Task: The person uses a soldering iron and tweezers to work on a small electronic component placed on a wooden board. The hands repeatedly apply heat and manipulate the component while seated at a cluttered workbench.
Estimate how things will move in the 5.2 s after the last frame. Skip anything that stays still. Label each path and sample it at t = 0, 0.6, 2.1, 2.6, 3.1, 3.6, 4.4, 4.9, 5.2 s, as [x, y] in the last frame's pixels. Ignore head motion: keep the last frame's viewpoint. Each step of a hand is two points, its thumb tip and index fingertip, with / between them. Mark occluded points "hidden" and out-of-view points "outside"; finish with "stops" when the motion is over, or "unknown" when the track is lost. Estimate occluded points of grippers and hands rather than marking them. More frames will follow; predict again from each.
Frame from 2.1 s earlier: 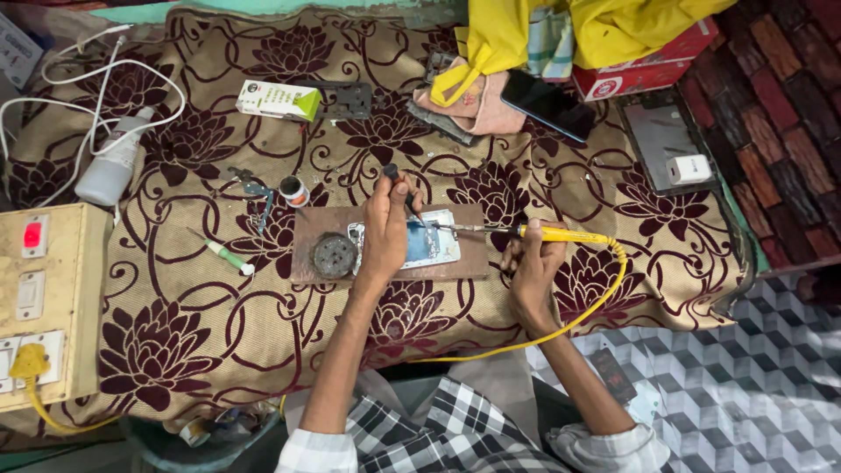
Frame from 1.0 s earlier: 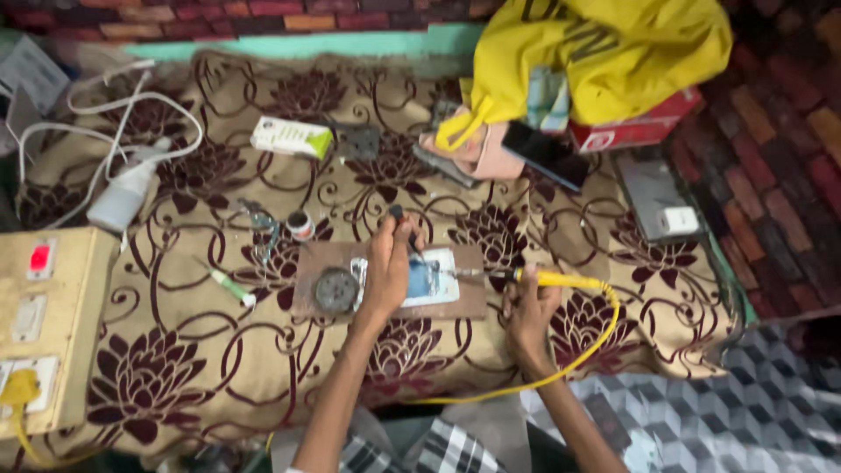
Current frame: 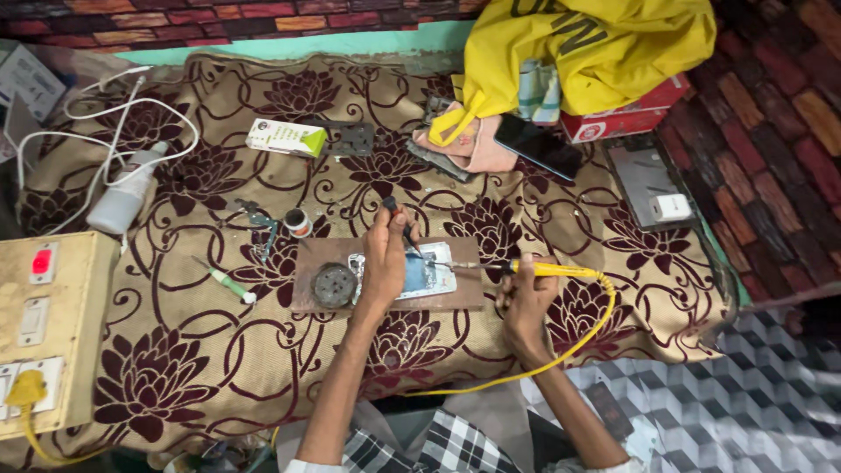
yellow soldering iron: [518, 267] [529, 267] [515, 265] [514, 264] [513, 264] [516, 265] [513, 267] [532, 265] [524, 294]
black and orange precision screwdriver: [403, 229] [406, 228] [402, 227] [401, 228] [402, 228] [401, 228] [402, 230] [390, 222] [279, 279]
left hand: [400, 212]/[412, 224] [405, 214]/[414, 224] [395, 215]/[410, 223] [397, 215]/[409, 224] [395, 215]/[410, 224] [396, 215]/[410, 225] [399, 214]/[408, 224] [379, 210]/[404, 216] [260, 266]/[283, 262]
right hand: [528, 257]/[525, 272] [543, 258]/[536, 268] [523, 252]/[520, 267] [524, 252]/[522, 267] [523, 253]/[522, 266] [527, 254]/[524, 267] [523, 254]/[522, 269] [545, 258]/[537, 262] [554, 288]/[528, 307]

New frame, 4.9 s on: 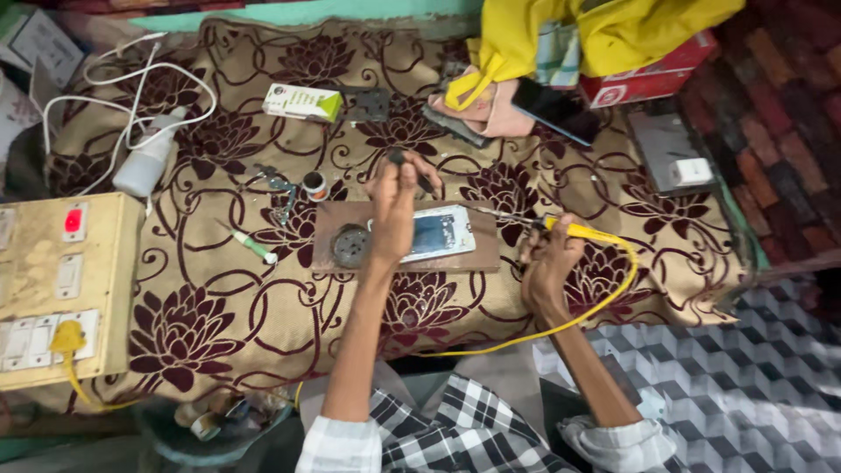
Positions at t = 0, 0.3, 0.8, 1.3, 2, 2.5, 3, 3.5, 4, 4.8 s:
yellow soldering iron: [552, 225] [544, 252] [549, 274] [580, 307] [536, 356] [549, 339] [526, 352] [527, 347] [519, 356] [508, 336]
black and orange precision screwdriver: [415, 173] [310, 223] [326, 290] [334, 268] [435, 324] [429, 333] [400, 348] [398, 368] [390, 372] [393, 363]
round dark metal tin: [351, 244] [351, 244] [355, 247] [354, 243] [456, 264] [446, 268] [414, 281] [414, 295] [409, 299] [403, 294]
left hand: [406, 161]/[429, 169] [292, 208]/[314, 207] [375, 284]/[310, 254] [379, 268]/[334, 240] [451, 301]/[439, 242] [453, 303]/[425, 255] [418, 312]/[390, 278] [411, 316]/[381, 286] [410, 324]/[374, 293] [406, 319]/[372, 288]
right hand: [566, 218]/[556, 223] [575, 246]/[548, 265] [567, 269]/[543, 281] [575, 313]/[589, 301] [525, 351]/[543, 347] [562, 341]/[564, 334] [524, 346]/[530, 342] [534, 355]/[546, 334] [526, 367]/[532, 342] [504, 331]/[514, 325]

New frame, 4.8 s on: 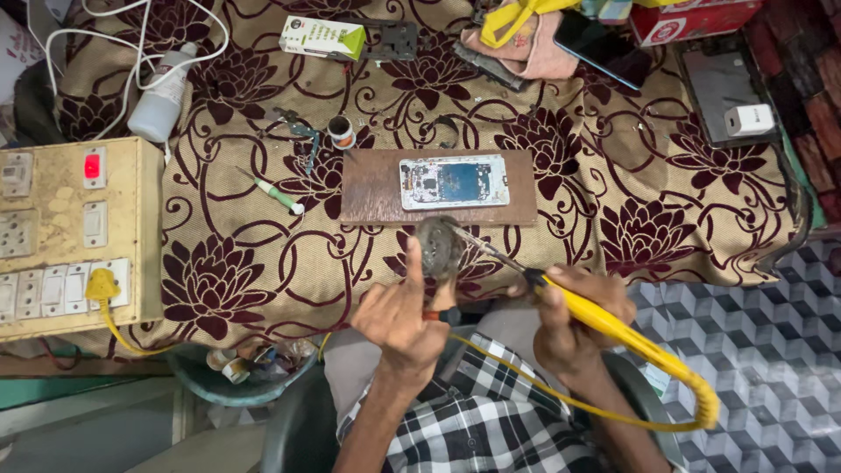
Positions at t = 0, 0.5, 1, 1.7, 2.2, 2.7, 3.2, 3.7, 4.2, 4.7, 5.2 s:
yellow soldering iron: [555, 289] [618, 202] [611, 184] [609, 165] [612, 170] [605, 173] [601, 174] [596, 177] [580, 187] [576, 188] [574, 191]
black and orange precision screwdriver: [431, 315] [356, 223] [337, 223] [431, 208] [467, 137] [467, 149] [458, 175] [437, 182] [434, 185] stops
round dark metal tin: [438, 246] [376, 191] stops
left hand: [443, 271]/[408, 237] [412, 208]/[354, 193] [388, 241]/[343, 205] [441, 213]/[459, 212] [475, 131]/[489, 141] [474, 136]/[482, 150] [470, 170]/[471, 168] [444, 179]/[454, 173] [441, 179]/[453, 174] [443, 183]/[453, 173] [442, 184]/[455, 180]
right hand: [551, 284]/[562, 277] [656, 209]/[630, 205] [641, 184]/[610, 191] [639, 172]/[609, 179] [639, 173]/[609, 169] [635, 171]/[608, 171] [626, 172]/[602, 171] [621, 168]/[599, 180] [602, 173]/[583, 181] [596, 177]/[582, 184] [589, 179]/[577, 191]

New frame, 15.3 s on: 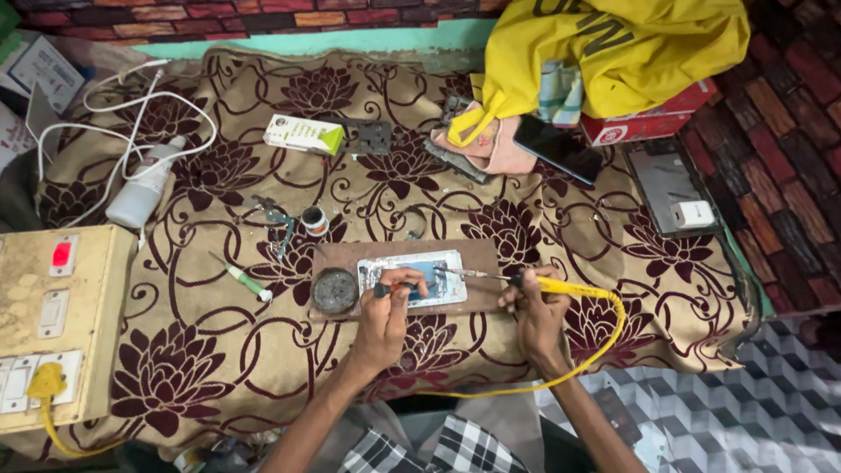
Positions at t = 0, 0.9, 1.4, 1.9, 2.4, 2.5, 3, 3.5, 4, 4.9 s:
yellow soldering iron: [528, 282] [525, 281] [530, 279] [534, 279] [532, 284] [538, 284] [558, 269] [537, 297] [527, 286] [529, 282]
black and orange precision screwdriver: [398, 288] [394, 284] [395, 285] [395, 283] [395, 284] [394, 286] [383, 286] [384, 271] [388, 276] [392, 277]
left hand: [403, 287]/[419, 277] [401, 286]/[417, 280] [400, 284]/[414, 276] [401, 282]/[416, 274] [401, 280]/[416, 268] [400, 280]/[414, 270] [386, 284]/[398, 265] [385, 268]/[401, 261] [388, 278]/[402, 279] [395, 274]/[403, 279]
right hand: [531, 273]/[525, 279] [526, 272]/[526, 288] [528, 269]/[525, 281] [535, 269]/[531, 280] [534, 273]/[531, 281] [542, 274]/[538, 277] [565, 273]/[564, 266] [552, 291]/[535, 289] [539, 280]/[524, 283] [532, 272]/[525, 283]

